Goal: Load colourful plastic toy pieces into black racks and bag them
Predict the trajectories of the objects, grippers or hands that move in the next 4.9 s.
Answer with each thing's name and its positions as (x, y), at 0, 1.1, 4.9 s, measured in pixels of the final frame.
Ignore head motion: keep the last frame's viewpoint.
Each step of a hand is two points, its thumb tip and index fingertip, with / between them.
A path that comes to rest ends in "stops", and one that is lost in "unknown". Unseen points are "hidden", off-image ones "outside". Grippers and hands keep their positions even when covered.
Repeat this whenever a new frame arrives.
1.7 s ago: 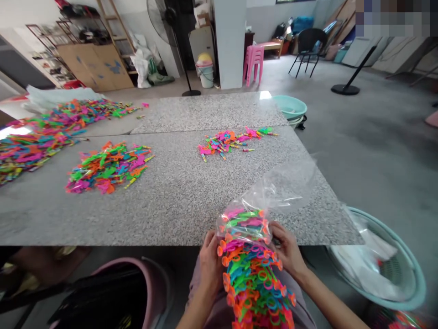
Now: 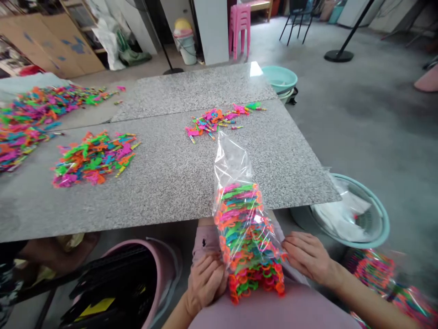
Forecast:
clear plastic bag: (238, 201) outside hidden
rack filled with colourful toys: (246, 241) outside hidden
left hand: (223, 270)/(230, 275) (416, 197)/(355, 201) (198, 205)/(179, 189)
right hand: (289, 256)/(279, 253) outside unknown

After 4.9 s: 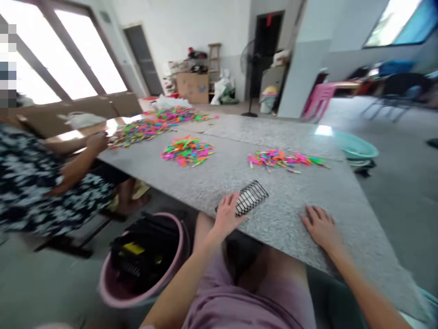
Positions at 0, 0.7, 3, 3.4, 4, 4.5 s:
black plastic grid rack: (246, 198) (269, 187) (271, 176) stops
small pile of colourful toy pieces: (279, 160) (279, 160) (274, 171) (273, 180) (285, 194) (285, 199)
left hand: (240, 215)/(233, 194) (255, 209)/(258, 194) (274, 186)/(285, 176) (270, 163)/(265, 154) (277, 153)/(275, 147) (284, 166)/(283, 159)

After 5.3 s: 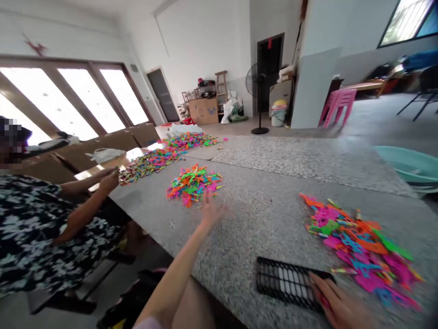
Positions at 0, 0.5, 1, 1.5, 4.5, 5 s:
round heap of colourful toy pieces: (194, 184) (216, 190) (242, 198) (274, 207) (294, 205) (294, 205)

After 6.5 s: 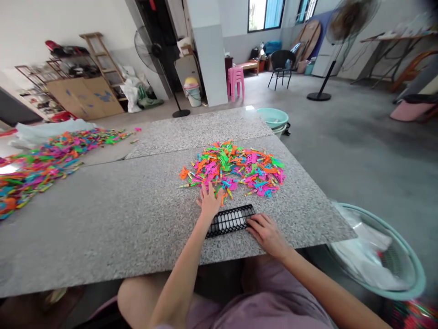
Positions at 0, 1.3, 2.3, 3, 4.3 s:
black plastic grid rack: (230, 220) (239, 217) (241, 216) (237, 220) (242, 222)
blue and pink toy gun: (264, 190) (271, 207) (221, 240) (215, 236) (215, 236)
blue and pink toy gun: hidden hidden (264, 196) (265, 198) (241, 209)
left hand: (220, 193)/(210, 185) (251, 242)/(242, 224) (266, 251)/(254, 231) (254, 245)/(246, 226) (260, 253)/(248, 233)
right hand: (250, 231)/(246, 223) (286, 213)/(282, 212) (232, 247)/(232, 245) (274, 203)/(273, 197) (237, 220)/(237, 217)

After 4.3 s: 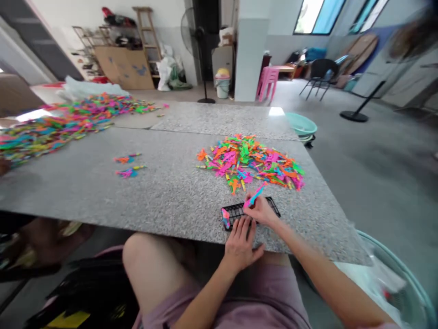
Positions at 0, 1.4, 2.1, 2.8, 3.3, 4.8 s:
blue and pink toy gun: (253, 198) (229, 210) (223, 206) (222, 204) (224, 206) (225, 208)
pink toy gun: hidden hidden hidden hidden (262, 167) (229, 218)
left hand: (262, 245)/(255, 223) (264, 245)/(255, 225) (226, 219)/(224, 209) (228, 218)/(227, 215) (226, 216)/(229, 202) (230, 219)/(229, 194)
right hand: (247, 207)/(248, 205) (227, 211)/(226, 212) (221, 209)/(221, 210) (221, 209)/(222, 209) (256, 174)/(252, 176) (234, 233)/(230, 226)

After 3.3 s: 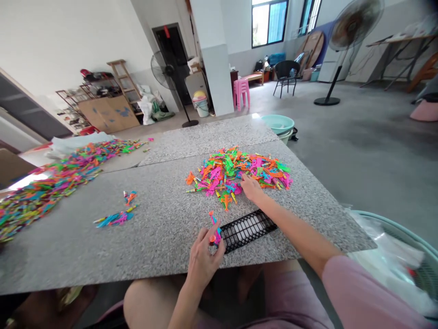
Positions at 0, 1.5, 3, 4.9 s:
black plastic grid rack: (245, 230) (246, 228) (234, 235) (241, 232)
blue and pink toy gun: (214, 238) (220, 238) (210, 247) (212, 242)
pink toy gun: (250, 176) (225, 238) (214, 241) (214, 237)
pink toy gun with yellow tip: hidden (234, 190) (247, 209) (213, 232)
orange and green toy gun: (226, 199) (226, 199) (226, 199) (235, 211)
left hand: (220, 238)/(220, 223) (224, 240)/(219, 214) (219, 243)/(214, 230) (220, 250)/(220, 235)
right hand: (246, 184)/(242, 187) (234, 252)/(229, 247) (247, 221)/(248, 219) (232, 198)/(232, 202)

